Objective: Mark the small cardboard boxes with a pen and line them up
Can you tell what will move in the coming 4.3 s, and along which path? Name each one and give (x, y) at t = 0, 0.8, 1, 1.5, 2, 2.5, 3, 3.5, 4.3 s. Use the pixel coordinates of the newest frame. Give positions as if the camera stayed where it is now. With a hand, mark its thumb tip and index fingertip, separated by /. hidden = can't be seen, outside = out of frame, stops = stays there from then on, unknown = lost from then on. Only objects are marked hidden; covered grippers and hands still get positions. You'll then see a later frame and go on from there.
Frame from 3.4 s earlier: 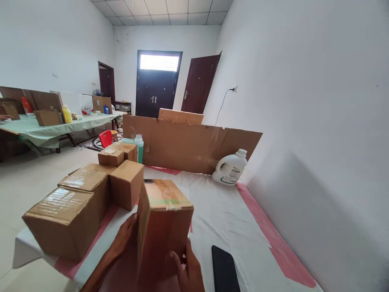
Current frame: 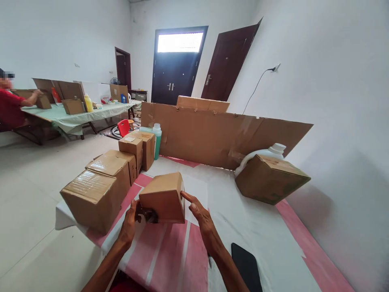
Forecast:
small cardboard box with torn corner: (163, 199) (177, 204) (182, 197) (179, 212) (176, 219) (183, 230) (187, 234) (182, 232) (188, 239)
black and clear pen: (210, 260) (210, 260) (210, 260) (210, 260) (208, 230) (229, 215) (233, 214) (228, 229) (223, 243)
right hand: (192, 203)/(181, 192) (202, 182)/(190, 184) (205, 197)/(205, 190) (196, 242)/(194, 232) (206, 236)/(210, 246) (208, 211)/(203, 211) (208, 208)/(204, 211) (216, 226)/(221, 242) (234, 271)/(241, 274)

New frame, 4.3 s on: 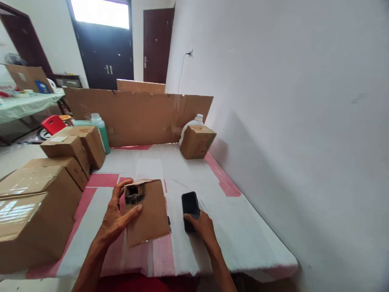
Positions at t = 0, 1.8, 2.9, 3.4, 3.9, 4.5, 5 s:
small cardboard box with torn corner: (147, 213) (121, 204) (141, 187) (126, 201) (193, 158) (213, 147) (186, 153)
black smartphone: (191, 211) (152, 224) (190, 207) stops
right hand: (186, 214)/(191, 214) (165, 205)/(134, 226) (151, 206)/(152, 194) (158, 197)/(143, 199) (204, 173)/(191, 175) (220, 152)/(214, 155) unknown

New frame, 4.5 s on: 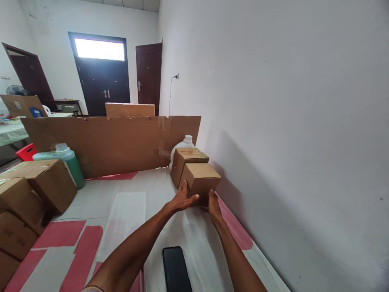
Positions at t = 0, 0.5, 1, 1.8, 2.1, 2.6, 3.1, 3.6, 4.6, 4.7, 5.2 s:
small cardboard box with torn corner: (199, 183) (191, 191) stops
black and clear pen: (149, 260) (149, 260) (149, 260) (149, 260) (149, 260) (149, 260) (149, 260) (145, 265) (131, 283) (130, 285) hidden
left hand: (200, 196)/(183, 181) outside/(125, 243) unknown

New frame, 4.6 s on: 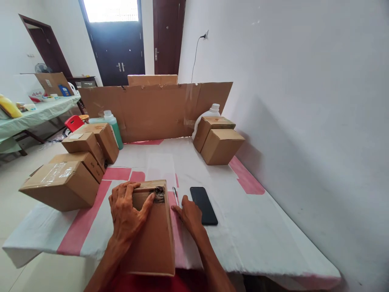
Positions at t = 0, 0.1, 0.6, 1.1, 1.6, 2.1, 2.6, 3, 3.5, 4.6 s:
larger taped cardboard box with torn corner: (151, 229) (150, 230) (147, 227) (146, 225) (154, 226) (151, 229) (146, 232) (131, 238) (138, 233) (148, 216)
black and clear pen: (176, 197) (176, 197) (180, 195) (173, 197) (179, 195) (168, 199) stops
black smartphone: (204, 205) (204, 205) (204, 205) (204, 205) (204, 205) (199, 205) (187, 223) (136, 249) (143, 243) (198, 203)
left hand: (150, 192)/(140, 185) (154, 195)/(142, 185) (164, 202)/(143, 182) (166, 200)/(145, 183) (163, 198)/(143, 182) (163, 200)/(144, 183) (163, 203)/(145, 186) (141, 199)/(147, 188) (143, 203)/(144, 187) (154, 185)/(144, 178)
right hand: (175, 204)/(179, 205) (176, 205)/(179, 207) (181, 190)/(179, 189) (183, 192)/(181, 196) (177, 202)/(180, 204) (194, 207)/(203, 205) (206, 206)/(184, 206) (169, 211)/(144, 219) (176, 212)/(151, 216) (203, 194)/(207, 202)

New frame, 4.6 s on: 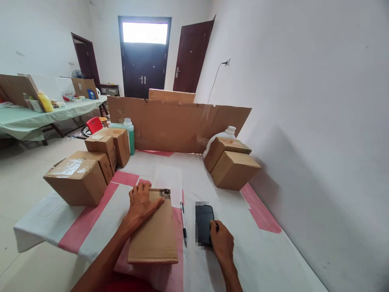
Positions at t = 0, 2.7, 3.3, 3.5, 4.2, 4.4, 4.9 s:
larger taped cardboard box with torn corner: (153, 227) (234, 187) stops
small taped cardboard box with corner hole: (76, 181) (76, 181) (137, 196) (144, 198) (139, 196) (138, 196) (126, 184)
black smartphone: (205, 225) (195, 223) stops
right hand: (209, 217)/(212, 226) (116, 209)/(116, 200) (161, 217)/(159, 204) (163, 215)/(159, 204) (146, 228)/(150, 205) (138, 230)/(142, 202) (141, 169)/(138, 167)

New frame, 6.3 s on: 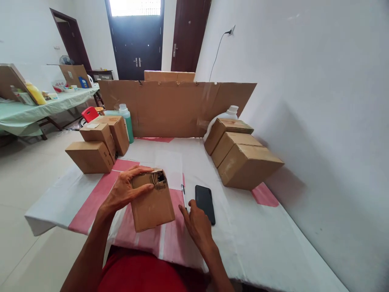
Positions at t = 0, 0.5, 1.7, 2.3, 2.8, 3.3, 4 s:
small taped cardboard box with corner hole: (151, 201) (147, 202) (149, 201) (151, 202) (149, 203) (148, 206) (143, 207)
black and clear pen: (184, 195) (201, 195) (214, 188) (175, 200) (175, 200) hidden hidden
black smartphone: (205, 204) (205, 204) (205, 204) (205, 204) (197, 198) hidden hidden
left hand: (153, 184)/(154, 172) (153, 190)/(156, 178) (155, 191)/(156, 176) (154, 189)/(155, 176) (153, 191)/(155, 178) stops
right hand: (182, 206)/(185, 209) (192, 193)/(192, 199) (195, 182)/(194, 186) (183, 199)/(189, 203) (197, 201)/(201, 202) (206, 205)/(169, 211) (182, 205)/(152, 212)

